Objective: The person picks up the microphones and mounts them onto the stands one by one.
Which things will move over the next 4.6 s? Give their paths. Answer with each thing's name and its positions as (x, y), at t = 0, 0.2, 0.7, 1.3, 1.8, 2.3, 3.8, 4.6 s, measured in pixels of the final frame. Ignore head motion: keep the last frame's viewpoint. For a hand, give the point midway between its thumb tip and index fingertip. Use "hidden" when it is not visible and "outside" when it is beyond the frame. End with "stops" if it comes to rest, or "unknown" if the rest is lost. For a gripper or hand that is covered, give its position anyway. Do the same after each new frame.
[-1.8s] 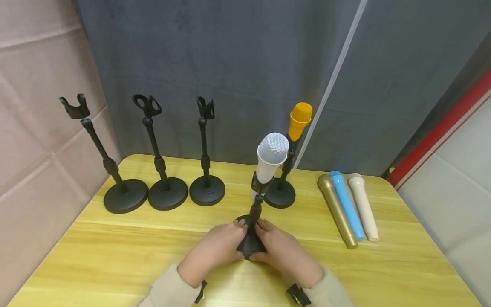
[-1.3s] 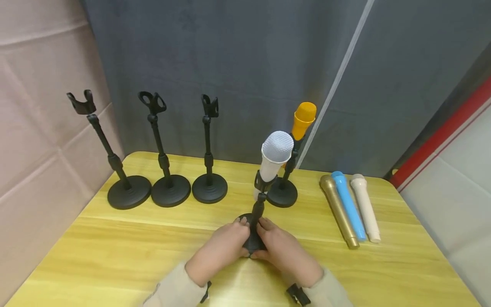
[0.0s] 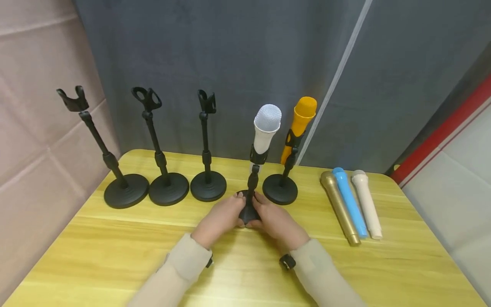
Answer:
black microphone stand: (252, 183) (252, 181) (253, 175) stops
gold microphone: (340, 207) (340, 207) (340, 207) (340, 207) (340, 207) (340, 207) (340, 207) (334, 197)
left hand: (245, 216) (245, 214) (246, 208) (247, 204) (247, 201) (243, 202) (200, 156) (208, 147)
right hand: (248, 212) (247, 209) (249, 204) (249, 200) (249, 199) (257, 208) (336, 196) (341, 204)

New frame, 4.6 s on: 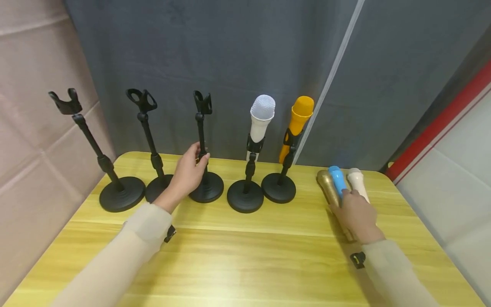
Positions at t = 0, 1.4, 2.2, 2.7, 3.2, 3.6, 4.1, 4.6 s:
black microphone stand: (203, 153) (203, 163) (209, 177) (218, 186) (225, 192) (233, 194) (242, 196) (249, 199)
gold microphone: (331, 195) (330, 205) (320, 201) (316, 197) (309, 192) (307, 187) (306, 181) (305, 172)
left hand: (205, 147) (209, 165) (217, 184) (225, 193) (234, 199) (241, 203) (249, 207) (257, 210)
right hand: (337, 202) (332, 201) (319, 200) (314, 202) (305, 199) (301, 192) (301, 190) (306, 185)

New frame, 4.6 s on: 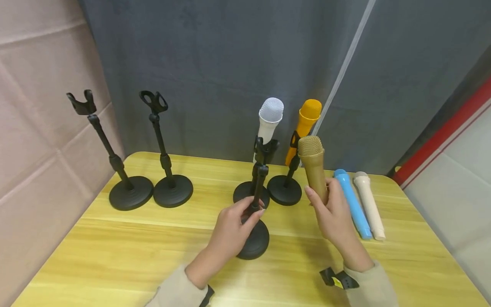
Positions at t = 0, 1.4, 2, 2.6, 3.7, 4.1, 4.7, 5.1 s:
black microphone stand: (256, 200) (279, 203) stops
gold microphone: (315, 173) (329, 147) (344, 125) (321, 121) (304, 131) (303, 133) (302, 132) (301, 137)
left hand: (264, 211) (285, 214) stops
right hand: (313, 187) (317, 153) (318, 132) (301, 123) (280, 141) stops

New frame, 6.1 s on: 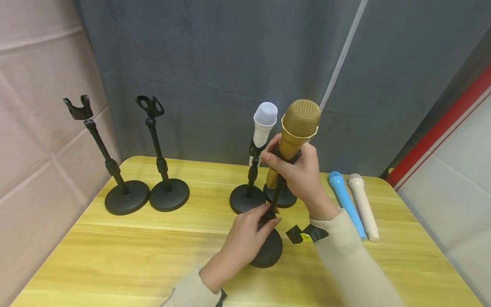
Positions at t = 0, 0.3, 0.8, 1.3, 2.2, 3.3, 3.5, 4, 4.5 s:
right hand: (267, 150) (266, 148) (277, 172) (276, 199) (260, 237) (258, 246) stops

